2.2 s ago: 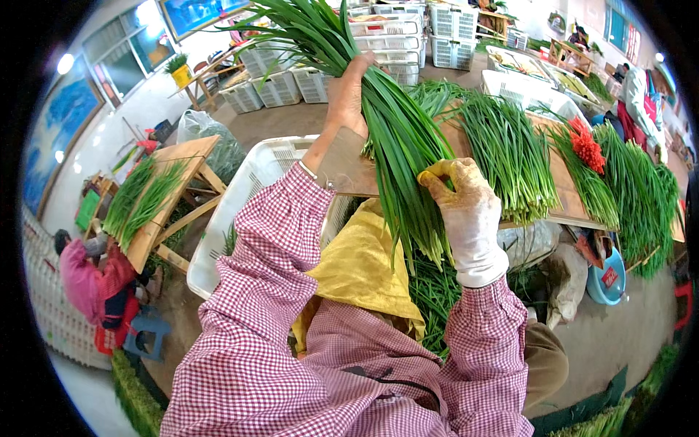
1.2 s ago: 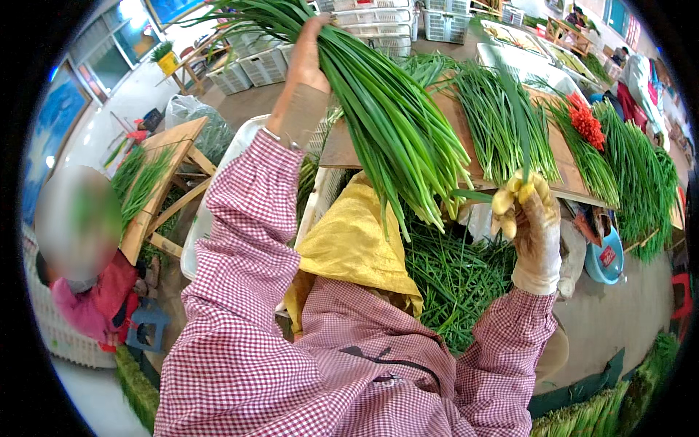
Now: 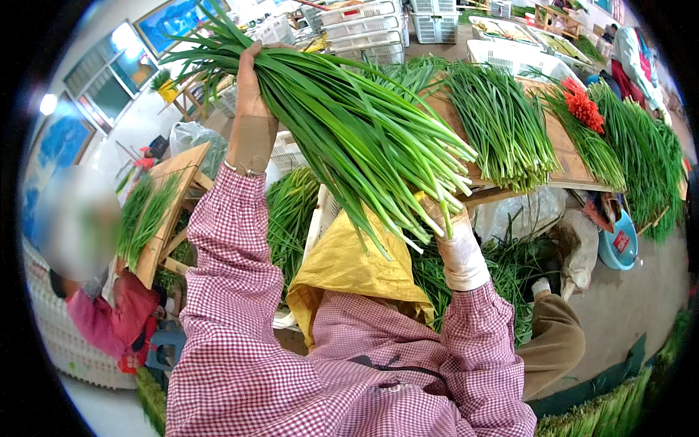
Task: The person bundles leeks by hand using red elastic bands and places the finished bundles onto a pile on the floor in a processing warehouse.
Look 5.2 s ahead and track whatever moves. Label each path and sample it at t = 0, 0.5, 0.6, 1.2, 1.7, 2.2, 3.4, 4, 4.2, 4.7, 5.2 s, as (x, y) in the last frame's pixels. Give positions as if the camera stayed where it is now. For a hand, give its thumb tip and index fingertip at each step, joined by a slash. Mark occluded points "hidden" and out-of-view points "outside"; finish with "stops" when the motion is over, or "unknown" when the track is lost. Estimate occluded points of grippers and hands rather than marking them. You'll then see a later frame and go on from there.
bunch of green leeks: (333, 118) (340, 112) (341, 111) (335, 108) (342, 84) (348, 86) (350, 98) (345, 107) (349, 110) (349, 118) (356, 124)
left hand: (258, 44)/(284, 45) (259, 34)/(277, 38) (265, 27)/(278, 36) (269, 32)/(278, 37) (257, 13)/(275, 15) (266, 9)/(285, 14) (267, 18)/(288, 19) (257, 27)/(276, 30) (255, 29)/(276, 31) (268, 35)/(286, 38) (278, 38)/(297, 41)
right hand: (421, 204)/(415, 182) (455, 205)/(443, 183) (460, 210)/(444, 188) (479, 251)/(474, 234) (476, 209)/(460, 187) (458, 239)/(451, 248) (459, 204)/(455, 204) (455, 235)/(439, 222) (451, 213)/(425, 195) (428, 233)/(413, 222) (436, 257)/(424, 256)

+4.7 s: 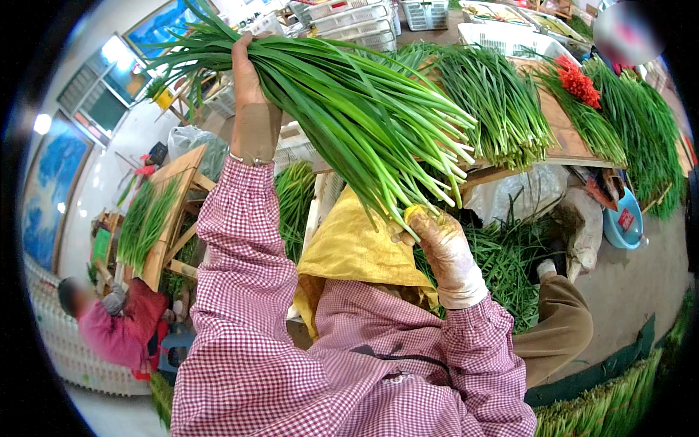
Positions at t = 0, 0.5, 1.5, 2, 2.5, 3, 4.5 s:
bunch of green leeks: (333, 107) (340, 112) (444, 59) (479, 133) (474, 170) (359, 166) (337, 235)
left hand: (247, 35)/(264, 36) (256, 36)/(275, 37) (475, 23)/(460, 12) (515, 110)/(479, 44) (505, 104)/(518, 90) (286, 91)/(305, 84) (261, 214)/(269, 217)
right hand: (416, 213)/(402, 204) (429, 239)/(417, 238) (432, 126)/(490, 63) (461, 125)/(460, 104) (477, 138)/(442, 142) (536, 204)/(510, 202) (435, 226)/(429, 221)

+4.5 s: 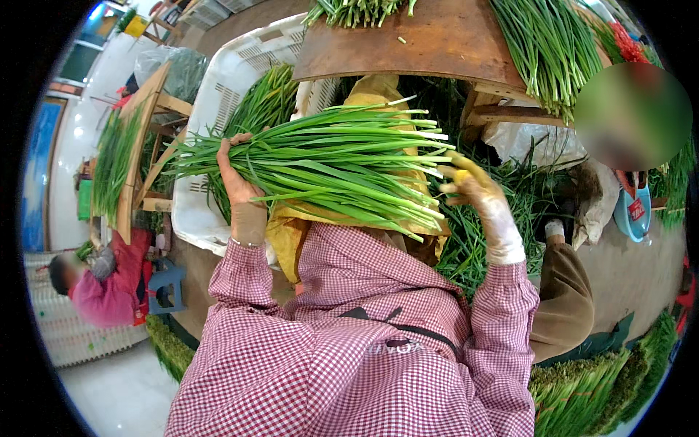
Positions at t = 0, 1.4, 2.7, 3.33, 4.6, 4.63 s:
bunch of green leeks: (325, 162) (308, 156) (298, 146) (315, 126) (310, 134) (310, 136)
left hand: (225, 140)/(236, 142) (203, 119)/(207, 111) (207, 89)/(212, 82) (227, 85)/(239, 85) (220, 115)/(232, 114) (219, 116)/(232, 114)
right hand: (461, 171)/(450, 158) (501, 184)/(493, 175) (401, 151)/(403, 143) (441, 167)/(441, 147) (495, 162)/(489, 155) (485, 162)/(479, 153)

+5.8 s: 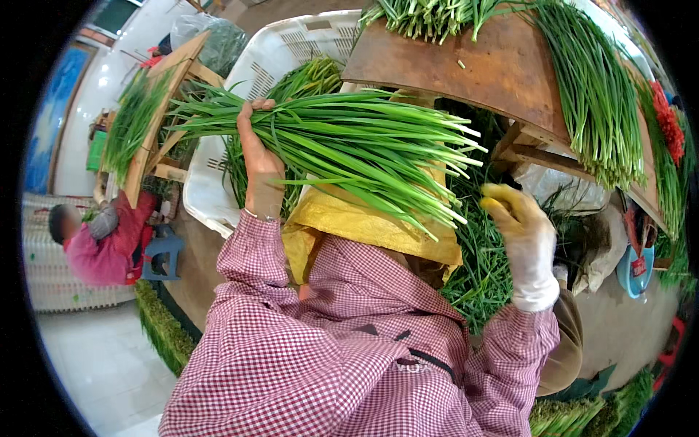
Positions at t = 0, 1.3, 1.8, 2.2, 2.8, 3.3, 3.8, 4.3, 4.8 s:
bunch of green leeks: (344, 142) (347, 140) (368, 77) (391, 44) (404, 41) (416, 52) (408, 62) (395, 54) (399, 65)
left hand: (250, 104)/(261, 104) (250, 103)/(265, 105) (221, 27)/(237, 27) outside outside outside outside outside outside
right hand: (489, 211)/(493, 198) (479, 223)/(459, 213) (498, 184)/(475, 170) (529, 231)/(505, 215) (517, 178)/(492, 141) (498, 172)/(477, 152) (481, 201)/(465, 177) (478, 228)/(459, 192) (499, 259)/(482, 245)

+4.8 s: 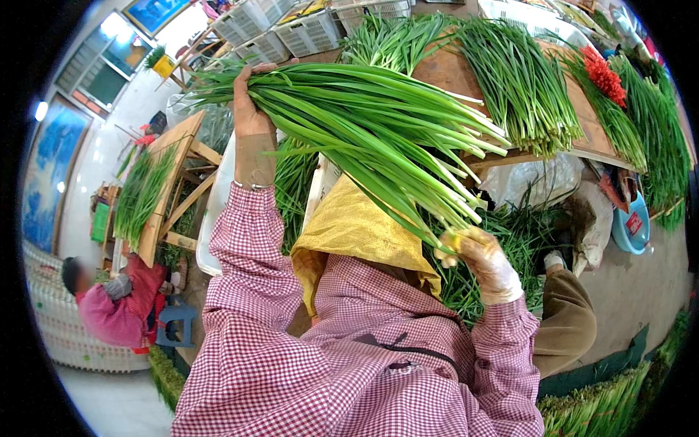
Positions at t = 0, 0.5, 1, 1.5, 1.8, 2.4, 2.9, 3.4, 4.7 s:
bunch of green leeks: (349, 120) (341, 116) (338, 126) (313, 126) (326, 117) (319, 134) (310, 154) (320, 151) (322, 126)
left hand: (241, 68)/(260, 66) (236, 75)/(247, 75) (235, 86)/(246, 91) (208, 86)/(215, 94) (211, 74)/(219, 80) (205, 80)/(214, 85) (192, 72)/(206, 68) (202, 64)/(214, 71) (187, 70)/(201, 62)
right hand: (460, 241)/(446, 238) (434, 201)/(425, 188) (423, 200)/(420, 185) (481, 228)/(483, 207) (436, 223)/(441, 214) (459, 204)/(464, 168) (469, 251)/(471, 232) (447, 218)/(452, 191) (471, 178)/(470, 157)

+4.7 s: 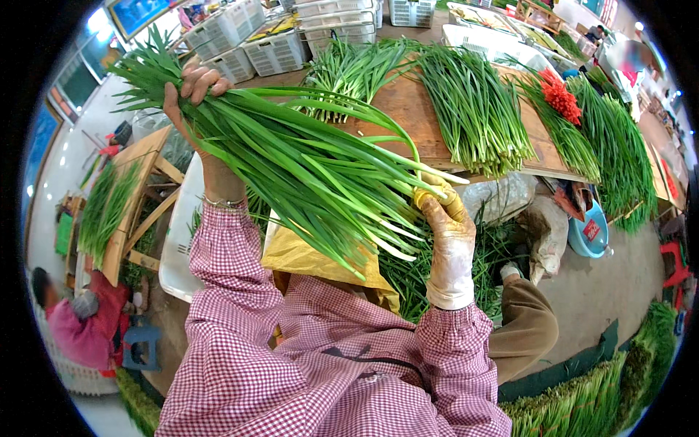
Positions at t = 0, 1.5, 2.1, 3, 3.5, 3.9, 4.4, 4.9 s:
bunch of green leeks: (286, 153) (485, 85) (476, 80) (476, 80) (465, 85) (449, 107) (446, 112) (446, 112)
stack of trimmed leeks: (472, 109) (472, 109) (472, 109) (472, 109) (460, 95) (444, 108) stops
left hand: (165, 89)/(179, 83) (455, 39)/(467, 48) (457, 54)/(433, 41) (491, 90)/(494, 73) (468, 106)/(441, 95) (438, 128)/(413, 118) (414, 110)/(392, 95) (484, 124)/(492, 126)
right hand: (423, 201)/(421, 181) (506, 120)/(521, 112) (503, 126)/(521, 119) (502, 124)/(497, 128) (484, 130)/(486, 127) (458, 150)/(465, 132) (498, 133)/(496, 133) (481, 143)/(481, 141)

